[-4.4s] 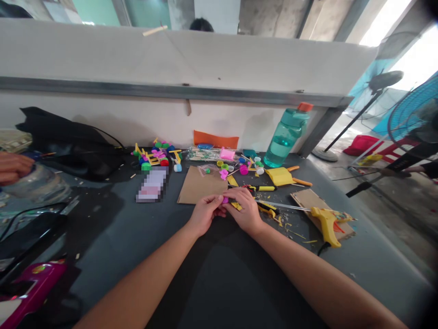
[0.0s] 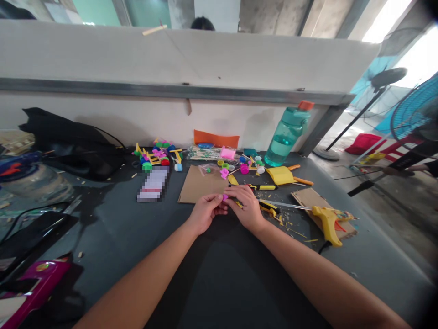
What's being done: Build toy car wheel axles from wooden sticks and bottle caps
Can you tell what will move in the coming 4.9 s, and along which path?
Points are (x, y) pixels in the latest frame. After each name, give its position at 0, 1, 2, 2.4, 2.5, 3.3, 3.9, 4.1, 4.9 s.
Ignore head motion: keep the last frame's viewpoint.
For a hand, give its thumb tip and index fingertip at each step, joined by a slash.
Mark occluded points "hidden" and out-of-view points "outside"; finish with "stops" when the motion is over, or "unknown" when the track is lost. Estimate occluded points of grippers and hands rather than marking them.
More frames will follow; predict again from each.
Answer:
right hand: (227, 199)/(223, 195) (225, 203)/(219, 193) (237, 192)/(239, 207) (229, 204)/(223, 193) (227, 204)/(221, 196) (223, 206)/(220, 194) (225, 203)/(222, 192) (225, 204)/(223, 198) (223, 206)/(222, 197)

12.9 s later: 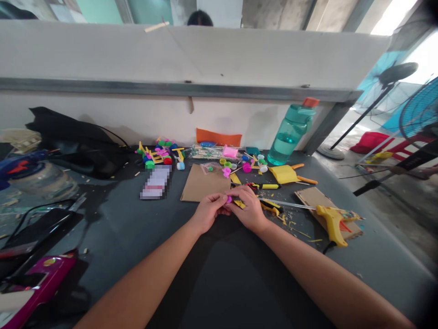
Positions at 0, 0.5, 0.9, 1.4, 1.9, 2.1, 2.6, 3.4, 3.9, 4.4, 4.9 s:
right hand: (227, 202)/(225, 195) (226, 203)/(226, 196) (228, 202)/(227, 194) (226, 203)/(223, 193) (228, 202)/(224, 194) (229, 200)/(224, 195) (230, 198)/(222, 192) (229, 199)/(224, 197) (224, 207)/(220, 189) (229, 201)/(221, 187) (230, 197)/(224, 193)

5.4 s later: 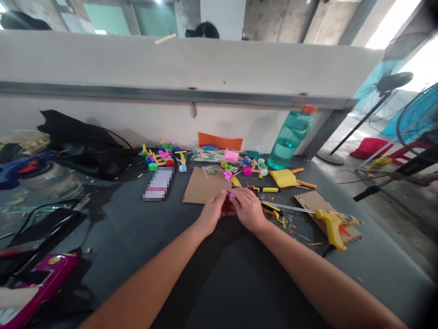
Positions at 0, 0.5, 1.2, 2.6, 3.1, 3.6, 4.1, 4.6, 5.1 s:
small purple clay ball: (232, 196) hidden hidden (223, 194) (224, 195) (230, 199) stops
left hand: (226, 189)/(234, 197) (215, 181)/(238, 182) (206, 178)/(229, 178) (213, 180)/(233, 181) (219, 184)/(237, 185) (234, 196)/(234, 200) stops
right hand: (232, 198)/(225, 190) (217, 216)/(221, 184) (208, 236)/(214, 193) (215, 223)/(219, 189) (222, 210)/(221, 190) (232, 201)/(229, 194) (228, 202)/(227, 195) stops

